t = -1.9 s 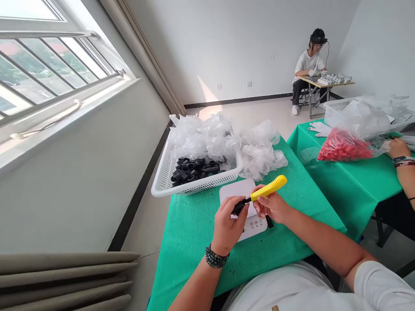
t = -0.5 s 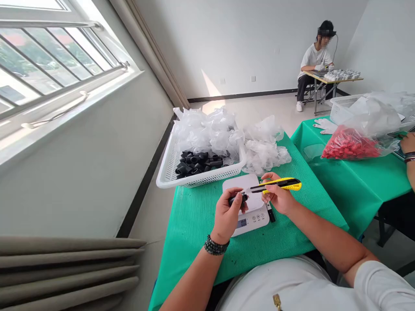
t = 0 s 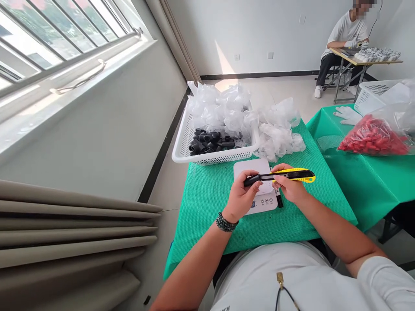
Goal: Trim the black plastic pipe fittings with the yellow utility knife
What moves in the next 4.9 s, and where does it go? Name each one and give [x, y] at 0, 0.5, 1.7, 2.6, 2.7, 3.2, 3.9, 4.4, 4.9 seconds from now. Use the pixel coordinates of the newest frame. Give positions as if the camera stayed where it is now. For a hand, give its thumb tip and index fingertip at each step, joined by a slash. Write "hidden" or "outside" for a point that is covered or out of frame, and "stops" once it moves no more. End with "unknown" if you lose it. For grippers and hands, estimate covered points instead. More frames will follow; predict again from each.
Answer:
black plastic pipe fitting: [251, 181] [253, 188] [257, 183] [256, 182] [256, 182] [253, 183] [259, 188] [257, 189] [253, 183]
left hand: [261, 180]/[257, 175] [257, 178]/[255, 183] [261, 186]/[262, 177] [261, 186]/[260, 176] [261, 186]/[260, 176] [255, 179]/[259, 172] [256, 188]/[266, 182] [259, 188]/[264, 186] [259, 184]/[256, 178]
right hand: [272, 175]/[273, 172] [265, 181]/[266, 181] [273, 173]/[274, 176] [275, 173]/[276, 175] [274, 174]/[275, 176] [268, 178]/[268, 179] [272, 176]/[272, 178] [272, 174]/[272, 177] [268, 180]/[268, 180]

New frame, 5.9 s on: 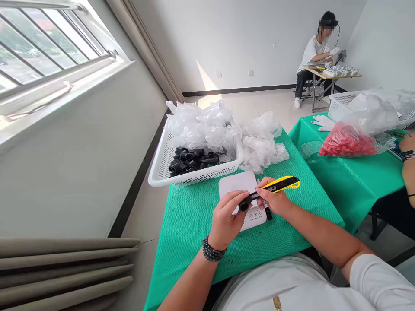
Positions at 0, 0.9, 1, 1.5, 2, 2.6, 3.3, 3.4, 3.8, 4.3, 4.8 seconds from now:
yellow utility knife: [277, 187] [274, 185] [275, 187] [279, 206] [282, 189] [279, 194] [279, 189] [279, 189] [276, 195] [276, 186] [276, 187]
black plastic pipe fitting: [244, 203] [244, 207] [242, 205] [232, 196] [238, 194] [239, 198] [245, 201] [246, 203] [241, 206] [244, 205] [245, 207]
left hand: [247, 202]/[251, 194] [244, 206]/[250, 202] [246, 205]/[248, 200] [231, 190]/[237, 188] [244, 197]/[239, 190] [243, 198]/[242, 194] [247, 203]/[250, 192] [247, 206]/[251, 193] [239, 197]/[243, 203] [243, 204]/[250, 194] [243, 206]/[250, 196]
right hand: [256, 190]/[258, 191] [258, 188]/[259, 190] [258, 188]/[259, 190] [257, 203]/[257, 199] [264, 186]/[264, 186] [255, 194]/[258, 195] [257, 190]/[261, 193] [258, 191]/[261, 193] [254, 196]/[256, 197] [256, 189]/[257, 192] [256, 189]/[258, 192]

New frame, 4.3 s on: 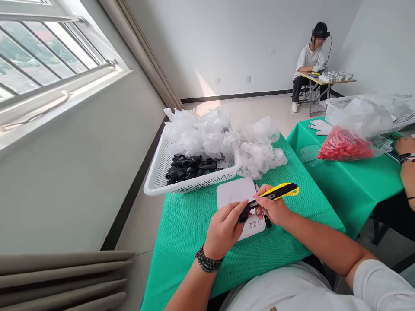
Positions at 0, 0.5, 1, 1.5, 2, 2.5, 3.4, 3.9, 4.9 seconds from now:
yellow utility knife: [276, 194] [276, 194] [275, 202] [275, 198] [276, 196] [279, 202] [270, 194] [268, 196] [277, 194]
black plastic pipe fitting: [244, 213] [244, 216] [237, 209] [242, 209] [241, 212] [242, 226] [241, 220] [235, 217] [226, 209]
left hand: [243, 213]/[250, 202] [243, 215]/[250, 204] [239, 201]/[244, 208] [242, 208]/[248, 199] [249, 213]/[249, 207] [247, 212]/[252, 232] [241, 208]/[243, 225] [234, 201]/[241, 215] [224, 196]/[233, 204]
right hand: [256, 197]/[257, 199] [256, 197]/[258, 200] [253, 204]/[254, 203] [255, 199]/[257, 201] [255, 200]/[257, 201] [257, 210]/[257, 208] [261, 204]/[253, 199] [255, 211]/[249, 197] [257, 206]/[256, 195]

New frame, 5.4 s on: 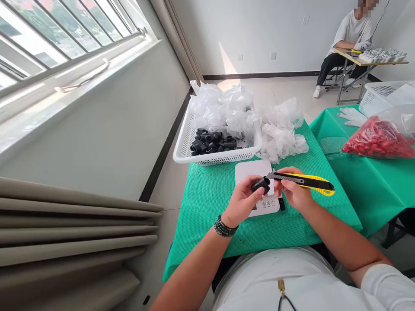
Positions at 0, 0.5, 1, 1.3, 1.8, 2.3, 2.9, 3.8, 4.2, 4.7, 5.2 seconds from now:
yellow utility knife: [303, 181] [308, 183] [308, 188] [306, 188] [303, 188] [301, 189] [299, 189] [299, 191] [299, 191] [302, 186] [304, 180]
left hand: [265, 188]/[264, 180] [267, 189]/[265, 184] [270, 193]/[268, 188] [270, 193]/[269, 188] [268, 193]/[267, 188] [268, 191]/[266, 187] [267, 190]/[265, 186] [266, 189]/[264, 184] [267, 190]/[264, 185] [266, 188]/[267, 181] [267, 186]/[264, 181]
right hand: [283, 180]/[279, 173] [280, 179]/[283, 177] [279, 185]/[280, 184] [279, 184]/[282, 183] [279, 185]/[281, 183] [277, 186]/[279, 184] [275, 184]/[278, 184] [274, 186]/[277, 185] [274, 186]/[277, 185] [275, 181]/[277, 180] [278, 173]/[279, 174]

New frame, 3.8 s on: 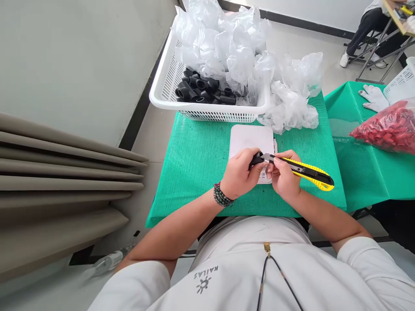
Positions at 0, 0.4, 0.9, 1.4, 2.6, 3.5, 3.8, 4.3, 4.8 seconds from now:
yellow utility knife: [301, 169] [301, 169] [305, 165] [309, 158] [312, 159] [305, 163] [303, 161] [302, 161] [314, 156]
left hand: [264, 161]/[262, 155] [264, 162]/[262, 156] [263, 160]/[265, 152] [265, 158]/[262, 152] [269, 166]/[265, 160] [270, 169]/[265, 159] [269, 166]/[263, 156] [268, 162]/[259, 154] [272, 162]/[259, 158]
right hand: [274, 159]/[277, 158] [273, 159]/[277, 159] [276, 154]/[277, 153] [281, 146]/[281, 147] [287, 151]/[287, 150] [277, 157]/[282, 156] [277, 155]/[282, 154] [276, 154]/[279, 155] [292, 146]/[292, 148]

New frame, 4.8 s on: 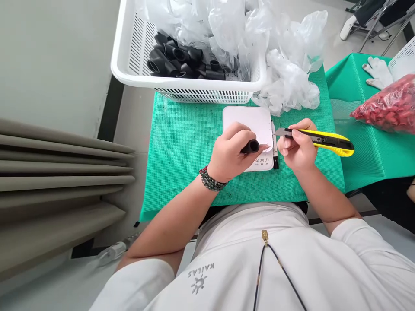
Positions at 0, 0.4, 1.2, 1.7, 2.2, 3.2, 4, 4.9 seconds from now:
yellow utility knife: [317, 140] [315, 142] [313, 150] [316, 149] [315, 152] [317, 150] [321, 149] [317, 148]
black plastic pipe fitting: [250, 147] [259, 141] [258, 144] [258, 145] [259, 146] [259, 146] [257, 151] [259, 145]
left hand: [269, 148]/[256, 143] [267, 148]/[266, 138] [266, 150]/[263, 142] [267, 151]/[263, 143] [267, 150]/[264, 143] [268, 151]/[263, 143] [271, 161]/[263, 153] [274, 157]/[268, 143]
right hand: [293, 129]/[292, 132] [287, 132]/[287, 133] [281, 139]/[284, 137] [283, 140]/[285, 137] [282, 141]/[283, 139] [283, 141]/[283, 139] [283, 145]/[284, 144] [301, 142]/[291, 138]

